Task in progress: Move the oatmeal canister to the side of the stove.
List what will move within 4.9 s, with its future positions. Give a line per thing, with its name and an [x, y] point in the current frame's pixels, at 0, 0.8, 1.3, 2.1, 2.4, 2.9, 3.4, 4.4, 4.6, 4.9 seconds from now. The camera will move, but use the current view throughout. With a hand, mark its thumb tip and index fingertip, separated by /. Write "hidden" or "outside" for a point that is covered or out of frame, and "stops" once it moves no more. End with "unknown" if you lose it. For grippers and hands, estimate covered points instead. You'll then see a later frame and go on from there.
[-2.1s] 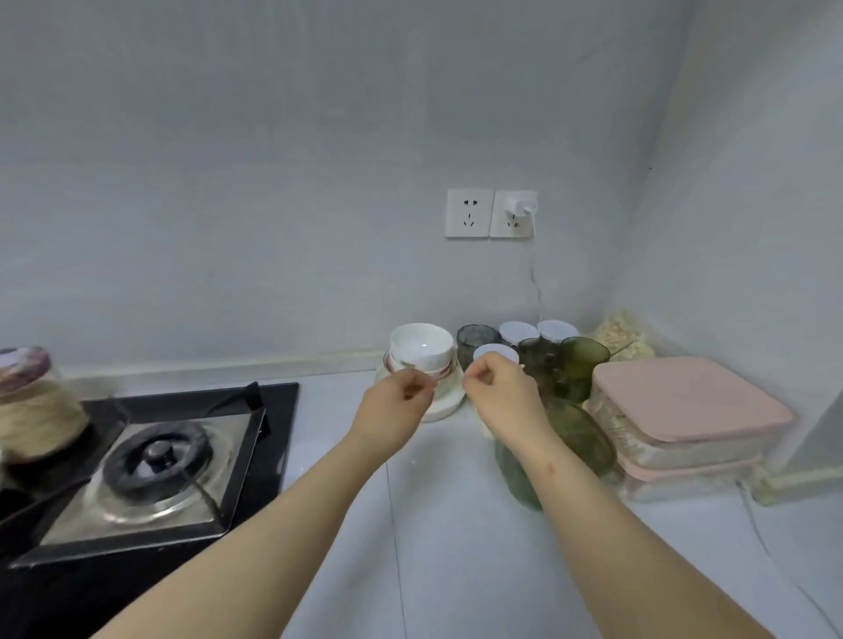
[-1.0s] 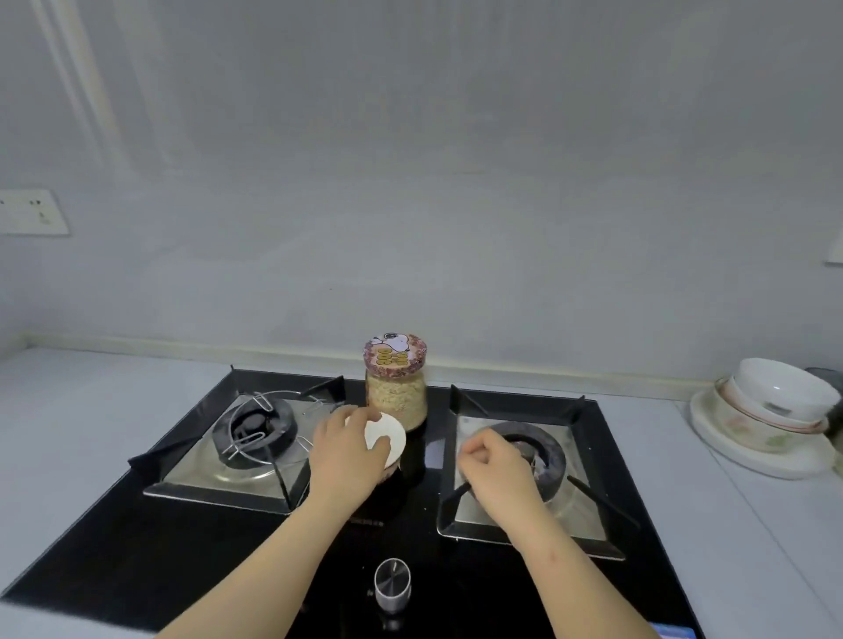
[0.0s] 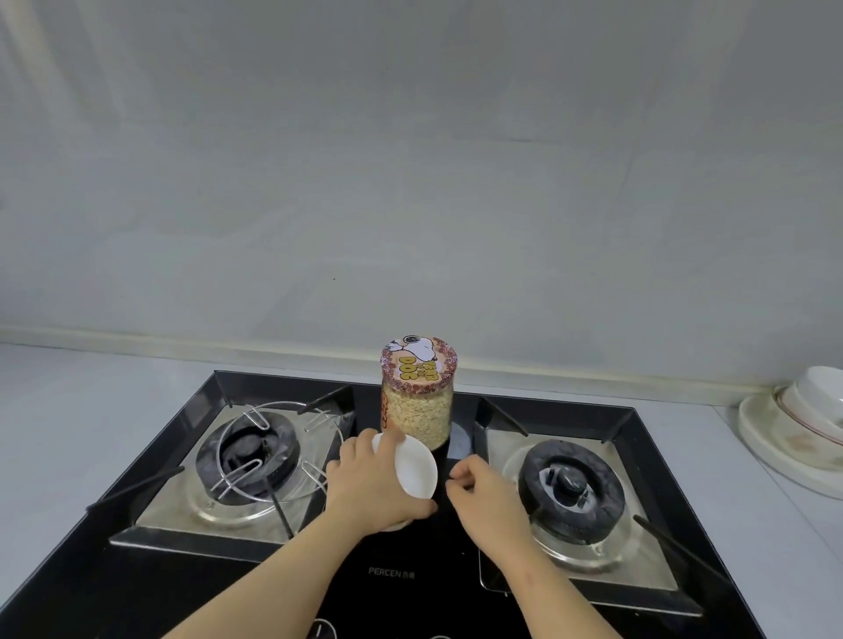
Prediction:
white bowl with red pattern: [402, 474] [443, 444] [495, 404] outside outside outside [838, 400] [841, 392] stops
left hand: [437, 502]/[401, 429] [475, 497]/[457, 392] [510, 414]/[450, 350] outside outside outside/[838, 360] outside [831, 380]/[809, 357] [737, 386]/[737, 371] [563, 415]/[579, 403]
right hand: [448, 476]/[447, 473] [465, 441]/[461, 426] [535, 419]/[524, 405] outside outside outside outside outside [817, 408]/[798, 393] [634, 414]/[627, 416]

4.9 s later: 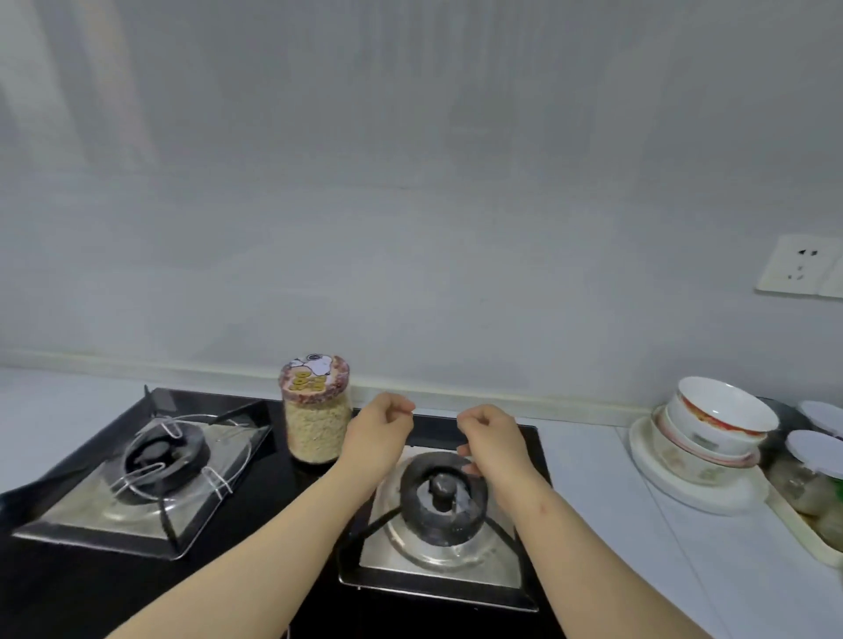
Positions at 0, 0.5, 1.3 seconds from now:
oatmeal canister with cartoon lid: [316, 408] [316, 408] [324, 427]
left hand: [404, 418]/[417, 407] [278, 403]/[288, 382] [331, 406]/[326, 355]
right hand: [465, 417]/[454, 418] [351, 410]/[340, 412] [361, 398]/[349, 398]

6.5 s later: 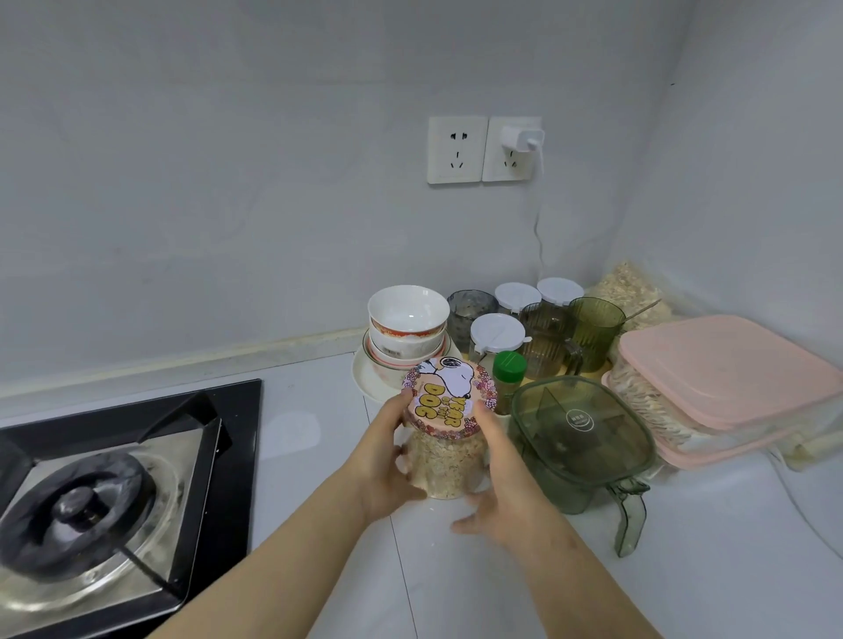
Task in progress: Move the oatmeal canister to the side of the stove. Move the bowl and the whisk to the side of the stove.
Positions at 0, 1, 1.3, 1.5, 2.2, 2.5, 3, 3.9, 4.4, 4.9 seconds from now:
oatmeal canister with cartoon lid: [448, 428] [462, 409] [466, 404] [464, 399] [464, 401] [471, 398] stops

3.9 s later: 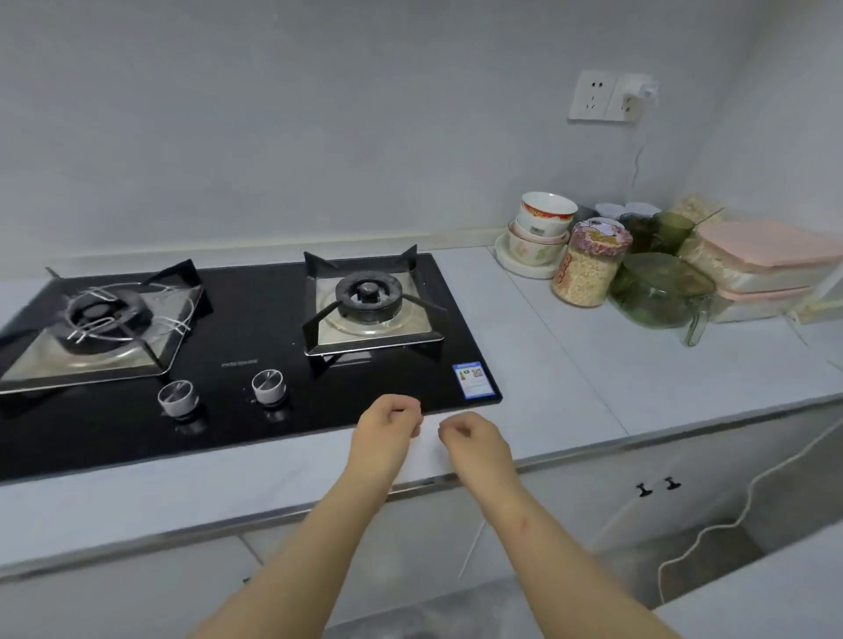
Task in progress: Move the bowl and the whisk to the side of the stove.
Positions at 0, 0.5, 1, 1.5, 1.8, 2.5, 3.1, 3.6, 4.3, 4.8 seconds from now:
white cabinet door with black knob: [362, 560] [362, 560] [76, 638] [99, 627] outside outside outside outside outside outside
white cabinet door with black knob: [560, 507] [560, 507] [560, 507] [560, 507] [560, 507] [560, 507] [560, 507] [560, 507] [560, 507] [409, 555]
left hand: [413, 410]/[424, 406] [229, 609]/[239, 616] [228, 609]/[243, 574] outside/[247, 608] outside outside/[128, 634] outside outside [204, 592]/[213, 575] [231, 585]/[251, 544]
right hand: [446, 425]/[435, 419] [302, 605]/[287, 603] [286, 636]/outside outside outside/[193, 584] outside outside outside [273, 599]/[257, 607] [315, 569]/[306, 574]

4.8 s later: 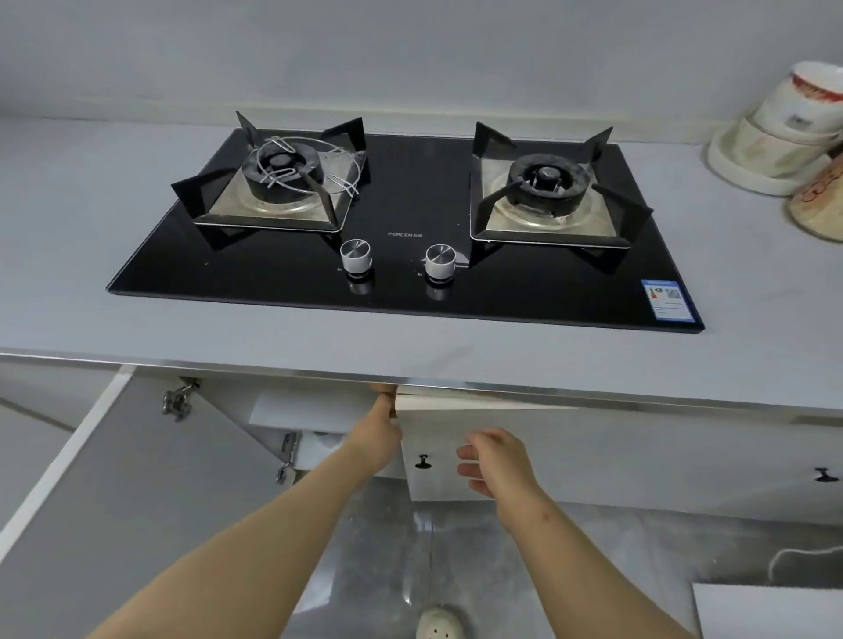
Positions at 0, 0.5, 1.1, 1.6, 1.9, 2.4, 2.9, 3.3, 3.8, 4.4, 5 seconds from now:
white cabinet door with black knob: [547, 452] [541, 487] [607, 536] [610, 534] [646, 502] [646, 502] [646, 502] [646, 502] [646, 502] [646, 502] hidden
white bowl with dark rim: [347, 371] [347, 371] [347, 371] [347, 371] [347, 371] [347, 371] [347, 371] [350, 356] [332, 398] [230, 503] outside
whisk with orange handle: [383, 387] [383, 387] [383, 387] [383, 387] [383, 387] [383, 387] [383, 387] [378, 376] [382, 406] [309, 473] [5, 523]
left hand: [394, 425]/[408, 398] [403, 613]/[435, 609] outside outside [453, 614]/[474, 602] [316, 468]/[331, 464] [329, 408]/[337, 406] [345, 369]/[340, 374] [318, 419]/[317, 415] [199, 551]/[205, 536] outside
right hand: [472, 435]/[464, 437] [453, 551]/[485, 543] outside outside [542, 638]/[548, 572] [389, 490]/[394, 473] [398, 444]/[396, 440] [378, 399]/[391, 392] [384, 430]/[385, 436] [321, 487]/[322, 514] [92, 568]/[110, 600]

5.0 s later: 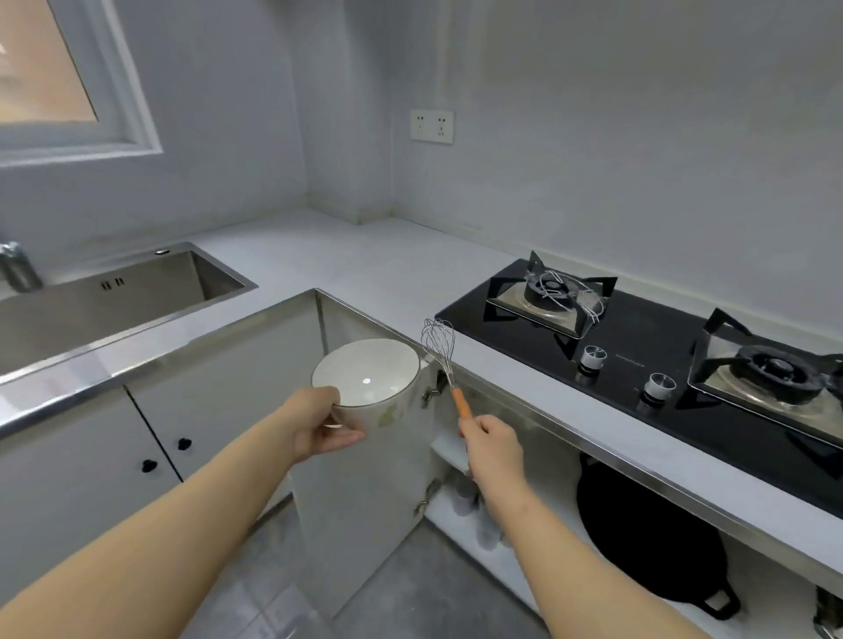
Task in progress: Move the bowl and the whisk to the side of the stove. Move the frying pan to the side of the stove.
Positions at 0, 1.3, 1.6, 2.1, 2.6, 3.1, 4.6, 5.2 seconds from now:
white bowl with dark rim: [367, 382] [260, 237] [286, 222] [300, 219] [297, 214] [296, 216] stops
whisk with orange handle: [452, 378] [300, 229] [325, 217] [328, 216] [328, 217] [328, 217] [325, 228] [325, 228]
left hand: [337, 409]/[340, 404] [245, 249]/[250, 252] [273, 232]/[274, 235] [287, 227]/[286, 230] [286, 224]/[285, 224] [287, 222]/[284, 227] [291, 281]/[298, 282] [378, 413]/[381, 416]
right hand: [462, 419]/[462, 436] [306, 238]/[301, 256] [330, 227]/[329, 242] [332, 233]/[330, 240] [332, 235]/[331, 238] [326, 239]/[335, 241] [316, 302]/[308, 302] [406, 463]/[392, 464]

